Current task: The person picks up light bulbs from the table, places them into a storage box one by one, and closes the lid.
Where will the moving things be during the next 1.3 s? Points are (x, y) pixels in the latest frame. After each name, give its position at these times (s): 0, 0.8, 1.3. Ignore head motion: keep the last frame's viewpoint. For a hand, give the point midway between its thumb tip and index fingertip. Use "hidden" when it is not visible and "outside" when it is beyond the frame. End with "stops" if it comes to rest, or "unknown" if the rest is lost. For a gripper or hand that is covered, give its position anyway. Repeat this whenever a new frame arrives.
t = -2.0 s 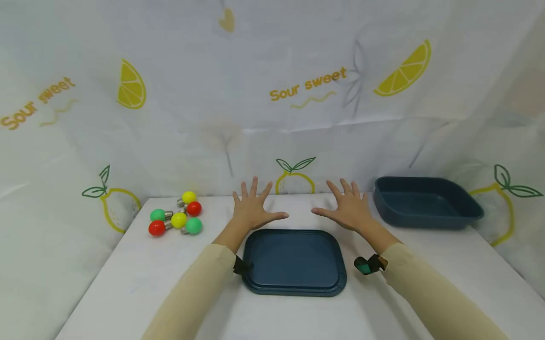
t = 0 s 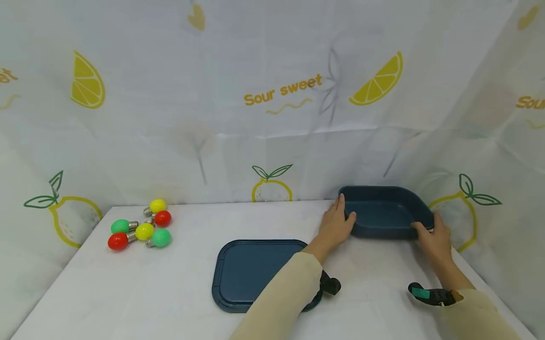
dark blue storage box: (385, 212) (345, 212) (313, 212)
left hand: (355, 202) (312, 202) (281, 202)
right hand: (436, 216) (388, 212) (353, 212)

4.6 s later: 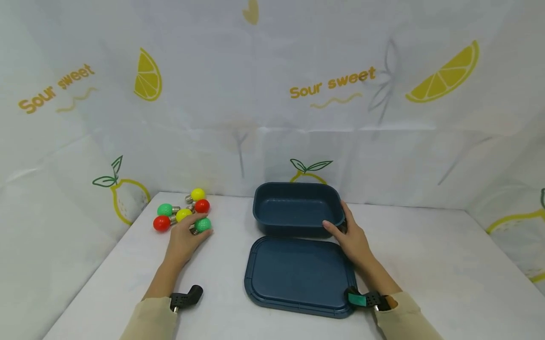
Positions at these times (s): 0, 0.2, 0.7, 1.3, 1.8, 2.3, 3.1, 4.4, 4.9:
green light bulb: (203, 225) (203, 222) (212, 210) (239, 196) (262, 189) (268, 194) (274, 205) (278, 208) (279, 210)
left hand: (214, 224) (214, 220) (224, 208) (251, 191) (274, 186) (281, 193) (286, 206) (289, 209) (290, 210)

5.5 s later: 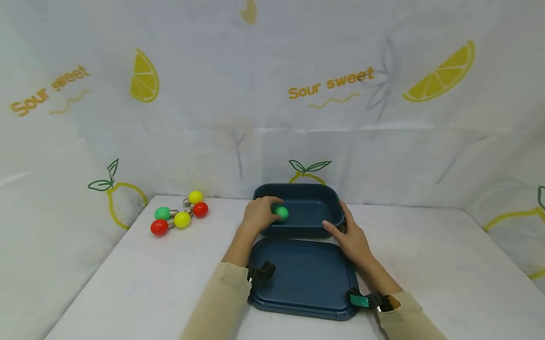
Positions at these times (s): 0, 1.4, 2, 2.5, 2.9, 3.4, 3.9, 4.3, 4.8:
red light bulb: (199, 210) hidden (204, 205) (212, 205) (219, 207) (221, 208) (231, 202) (244, 196) (255, 195)
left hand: (290, 210) (234, 192) (218, 198) (224, 202) (230, 205) (233, 206) (243, 200) (257, 194) (268, 192)

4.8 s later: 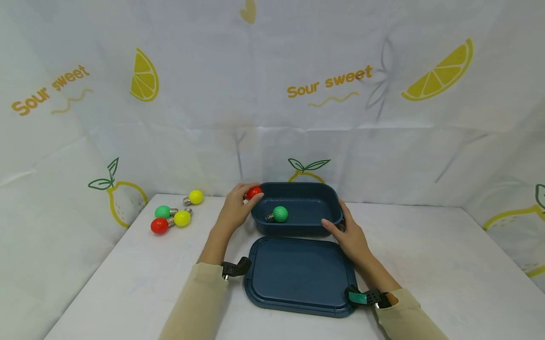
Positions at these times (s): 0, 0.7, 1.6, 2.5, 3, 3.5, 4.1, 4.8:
red light bulb: (254, 194) (256, 198) (257, 199) (261, 199) (268, 203) (270, 206) (271, 208) (273, 211)
left hand: (267, 191) (270, 197) (272, 199) (276, 198) (282, 204) (284, 208) (285, 209) (288, 213)

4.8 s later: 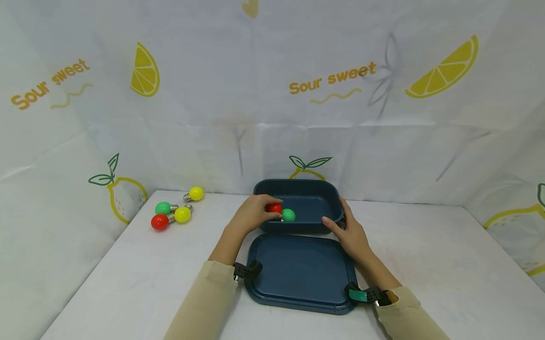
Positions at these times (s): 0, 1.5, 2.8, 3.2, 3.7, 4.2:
left hand: (289, 211) (291, 209) (286, 206) (263, 205) (210, 194) (199, 208)

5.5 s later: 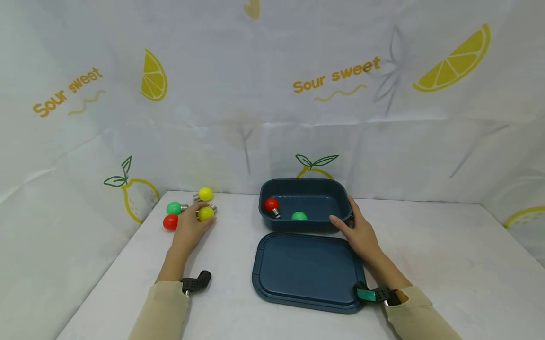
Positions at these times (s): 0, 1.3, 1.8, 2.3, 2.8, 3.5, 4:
yellow light bulb: (205, 213) (246, 191) (270, 187) (281, 201) (282, 202) stops
left hand: (216, 212) (259, 189) (285, 186) (295, 200) (295, 202) (296, 205) (295, 206)

